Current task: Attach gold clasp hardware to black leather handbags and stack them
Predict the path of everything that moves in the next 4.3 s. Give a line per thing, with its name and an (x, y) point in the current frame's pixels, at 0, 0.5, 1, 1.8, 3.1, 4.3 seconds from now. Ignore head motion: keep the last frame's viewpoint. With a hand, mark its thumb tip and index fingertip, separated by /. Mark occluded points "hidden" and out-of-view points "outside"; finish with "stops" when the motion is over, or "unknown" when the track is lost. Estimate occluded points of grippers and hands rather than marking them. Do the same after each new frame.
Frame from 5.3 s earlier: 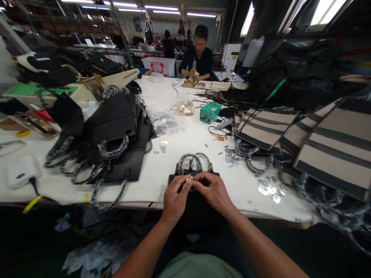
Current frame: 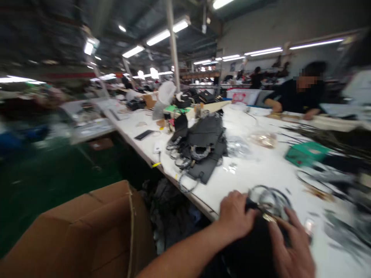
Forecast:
black leather handbag with wrapped handles: (258, 243) (264, 229) (264, 230) (262, 231) stops
left hand: (258, 214)/(249, 201) (252, 200)/(243, 188) (262, 210)/(263, 210) (254, 205)/(264, 215) (254, 206)/(264, 215) (252, 206)/(260, 213)

